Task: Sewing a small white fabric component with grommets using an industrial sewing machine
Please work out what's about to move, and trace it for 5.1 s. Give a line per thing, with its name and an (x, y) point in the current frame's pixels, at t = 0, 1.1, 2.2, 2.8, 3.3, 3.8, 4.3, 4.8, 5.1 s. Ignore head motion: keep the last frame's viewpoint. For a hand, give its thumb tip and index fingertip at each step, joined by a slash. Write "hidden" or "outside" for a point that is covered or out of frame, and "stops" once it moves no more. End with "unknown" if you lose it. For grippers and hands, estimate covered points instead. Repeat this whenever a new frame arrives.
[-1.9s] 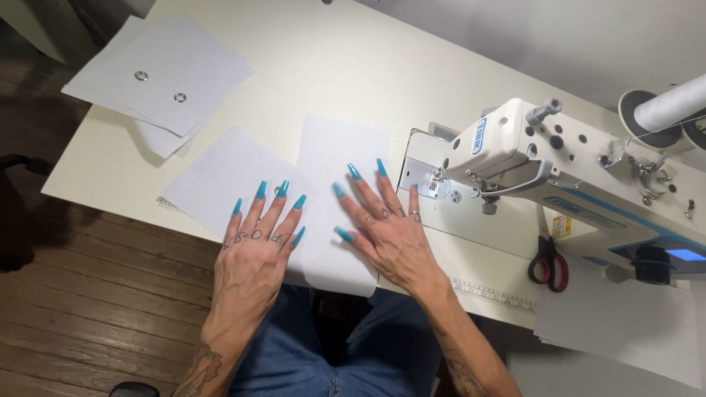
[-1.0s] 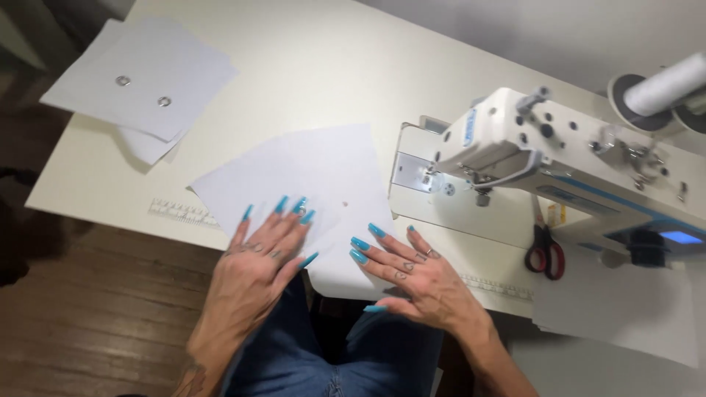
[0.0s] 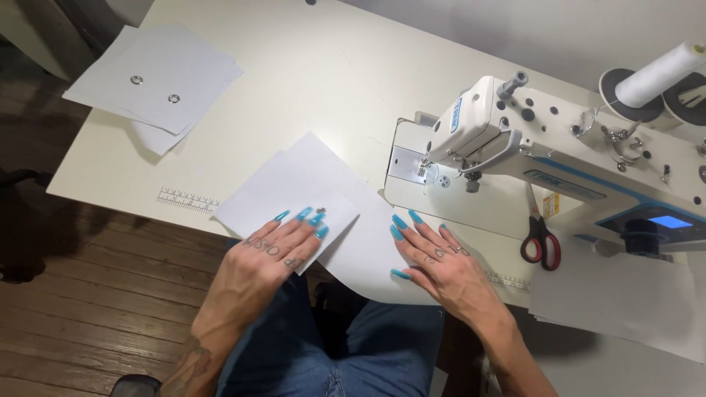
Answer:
small white fabric square with two grommets: (287, 210) (302, 210) (314, 210) (321, 207) (326, 206) (336, 232) (355, 250) (398, 270) (398, 307)
long white fabric strip: (362, 226) (366, 236) (375, 218) (379, 220) (384, 217) (391, 241) (388, 314) (342, 323) (326, 291)
left hand: (291, 256)/(320, 237) (303, 239)/(296, 174) (306, 261)/(340, 229) (307, 250)/(341, 229) (228, 236)/(235, 238) (303, 260)/(311, 265) (309, 284)/(317, 269) (349, 289)/(345, 286) (369, 277)/(375, 259)
right hand: (407, 272)/(396, 237) (426, 259)/(407, 230) (420, 245)/(417, 210) (426, 261)/(427, 219) (380, 250)/(370, 219) (392, 271)/(381, 240) (391, 230)/(380, 193) (468, 286)/(480, 265) (444, 294)/(448, 283)

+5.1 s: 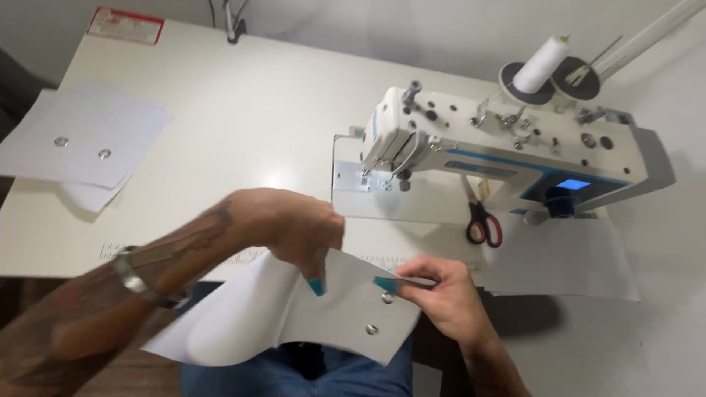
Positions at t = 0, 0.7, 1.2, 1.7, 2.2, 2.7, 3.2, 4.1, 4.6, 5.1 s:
small white fabric square with two grommets: (347, 309) (322, 274) (304, 237) (297, 227) (297, 226) (300, 228) (299, 230) (320, 221) stops
long white fabric strip: (276, 309) (308, 215) (302, 183) (290, 177) (289, 175) (290, 176) (290, 177) (313, 167) (322, 161) (323, 162)
left hand: (312, 286)/(319, 269) (329, 253)/(331, 210) (313, 217)/(319, 180) (271, 293)/(254, 263) (273, 292)/(257, 263) (269, 288)/(259, 261) (269, 289)/(260, 261) (338, 194)/(348, 170) (340, 194)/(353, 172) (334, 195)/(354, 172)
right hand: (388, 288)/(391, 277) (353, 278)/(359, 275) (346, 271)/(349, 266) (348, 258)/(358, 248) (346, 258)/(357, 247) (348, 259)/(357, 248) (348, 260)/(358, 249) (364, 256)/(377, 242) (367, 255)/(382, 243) (365, 253)/(381, 248)

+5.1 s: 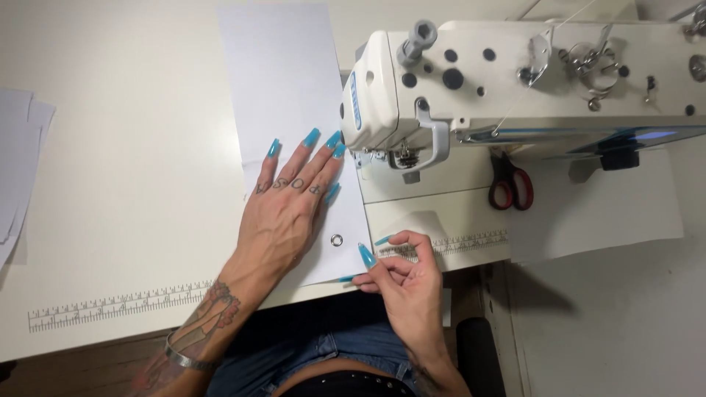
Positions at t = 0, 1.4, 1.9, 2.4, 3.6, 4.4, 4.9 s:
small white fabric square with two grommets: (309, 224) (310, 234) (306, 238) (303, 238) (310, 217) stops
long white fabric strip: (292, 143) (289, 155) (284, 161) (282, 161) (295, 141) stops
left hand: (317, 191)/(339, 153) (324, 200)/(334, 165) (319, 205)/(331, 169) (319, 204)/(329, 169) (328, 185)/(339, 149) (327, 194)/(330, 149) (326, 196)/(330, 149)

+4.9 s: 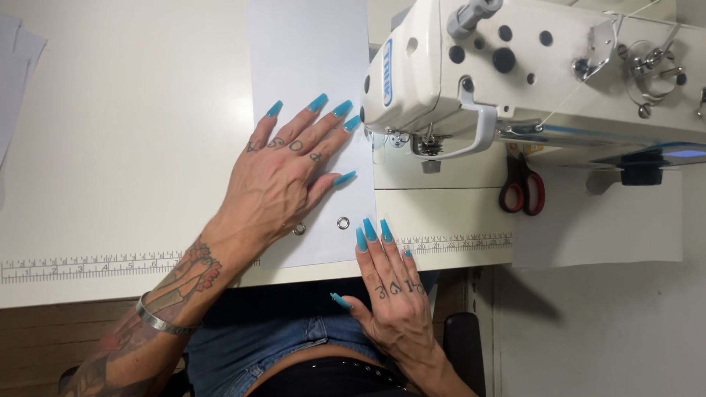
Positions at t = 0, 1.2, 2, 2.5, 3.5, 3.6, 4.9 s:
small white fabric square with two grommets: (314, 201) (299, 209) (311, 199) (310, 198) (311, 195) stops
long white fabric strip: (311, 119) (294, 129) (307, 120) (306, 117) (305, 111) stops
left hand: (335, 176)/(345, 126) (257, 170)/(262, 116) (268, 166)/(276, 118) (264, 163)/(273, 124) (351, 191)/(341, 135) (350, 190)/(342, 134) (349, 183)/(345, 130)
right hand: (341, 298)/(359, 248) (335, 300)/(350, 255) (380, 287)/(389, 250) (365, 293)/(367, 253) (366, 289)/(365, 252) (367, 289)/(365, 252) (366, 283)/(367, 255)

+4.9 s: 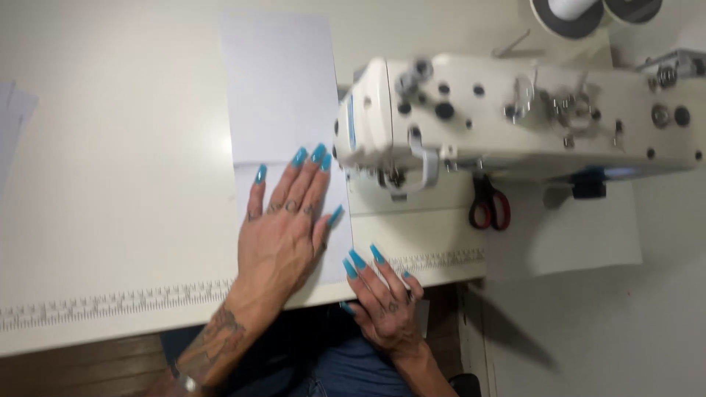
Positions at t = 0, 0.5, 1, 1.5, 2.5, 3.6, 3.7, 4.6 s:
small white fabric square with two grommets: (292, 224) (296, 237) (292, 243) (290, 243) (289, 219) (292, 186) (292, 184) (289, 149)
long white fabric strip: (287, 149) (291, 170) (285, 191) (281, 189) (282, 160) (281, 125) (281, 121) (283, 94)
left hand: (331, 213)/(324, 166) (342, 248)/(335, 200) (331, 253)/(331, 210) (329, 253)/(329, 211) (326, 228)/(326, 184) (326, 194)/(328, 152) (327, 192)/(329, 149) (325, 160)/(325, 117)
right hand: (351, 306)/(352, 279) (389, 320)/(384, 285) (345, 346)/(351, 313) (334, 353)/(345, 317) (348, 323)/(350, 278) (344, 311)/(358, 261) (345, 319)/(362, 267) (344, 315)/(363, 264)

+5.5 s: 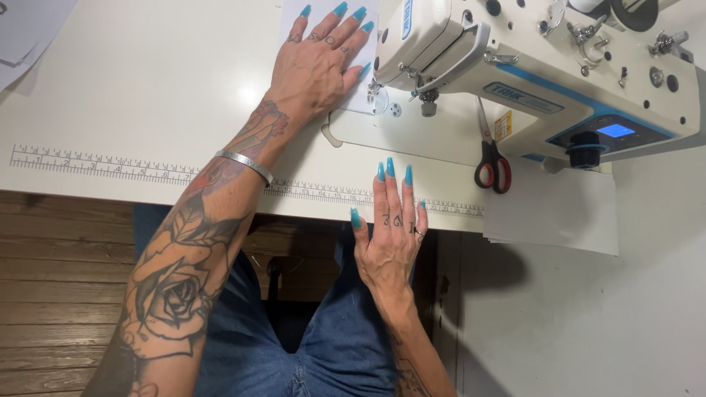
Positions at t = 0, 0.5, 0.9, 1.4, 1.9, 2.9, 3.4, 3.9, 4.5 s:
small white fabric square with two grommets: (325, 55) (328, 56) (329, 55) (333, 59) (318, 47) (318, 89) (324, 137) stops
long white fabric strip: (328, 6) (328, 4) outside outside outside (254, 30) (243, 129) stops
left hand: (360, 67)/(364, 30) (364, 61)/(367, 24) (367, 58)/(371, 16) (368, 60)/(376, 18) (318, 22)/outside (280, 72)/(257, 15) (268, 180)/(242, 127) (354, 190)/(363, 118) (355, 189)/(367, 163)
right hand: (356, 217)/(378, 178) (355, 217)/(378, 178) (354, 216)/(377, 179) (360, 216)/(379, 182) (363, 217)/(383, 179) (351, 206)/(369, 159) (381, 203)/(391, 169) (376, 209)/(385, 181) (376, 220)/(379, 192)

